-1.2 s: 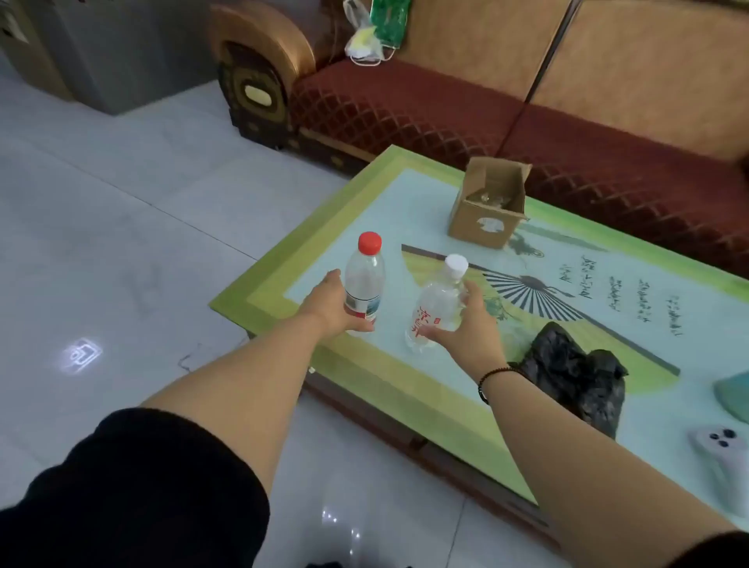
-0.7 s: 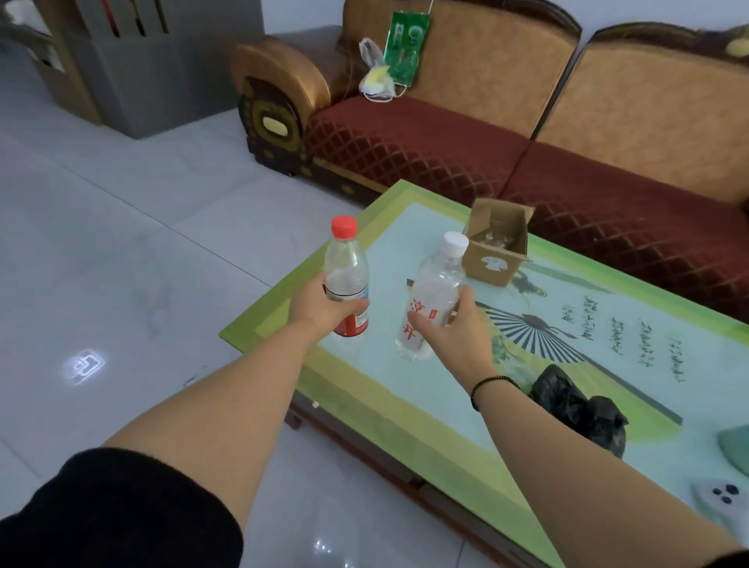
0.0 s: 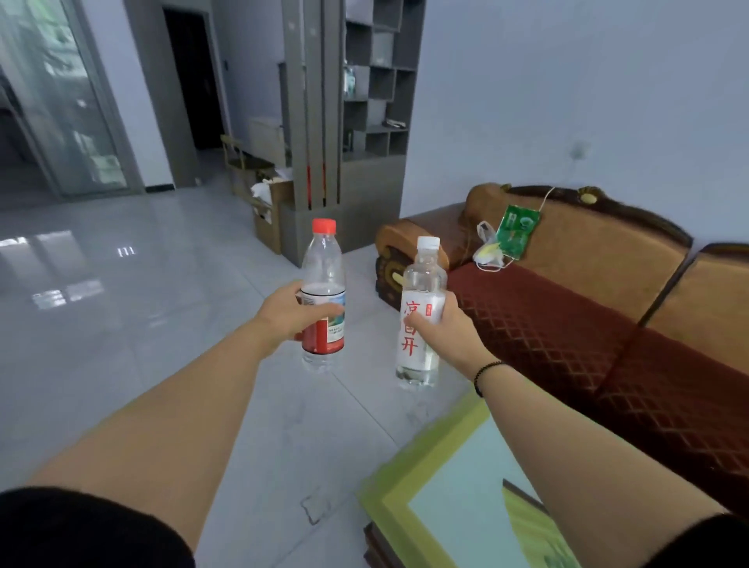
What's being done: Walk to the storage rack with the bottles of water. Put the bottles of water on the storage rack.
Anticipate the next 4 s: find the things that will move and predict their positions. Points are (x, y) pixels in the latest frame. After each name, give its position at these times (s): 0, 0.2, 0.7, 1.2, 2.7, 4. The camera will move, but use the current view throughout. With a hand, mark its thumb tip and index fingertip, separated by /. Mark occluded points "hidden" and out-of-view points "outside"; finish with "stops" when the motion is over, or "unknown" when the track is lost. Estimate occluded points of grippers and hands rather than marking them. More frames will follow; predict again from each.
red-capped water bottle with red label: (323, 295) (271, 237) (261, 180) (282, 130) (352, 76) (342, 76)
white-capped water bottle with white label: (421, 313) (365, 246) (333, 187) (335, 139) (371, 81) (349, 78)
left hand: (341, 310)/(327, 293) (289, 246)/(283, 234) (272, 184)/(269, 178) (290, 131)/(287, 129) (357, 79)/(353, 77) (348, 79)/(340, 77)
right hand: (409, 317)/(427, 300) (349, 245)/(368, 239) (322, 184)/(340, 180) (327, 136)/(340, 134) (366, 83)/(373, 79) (349, 79)/(349, 73)

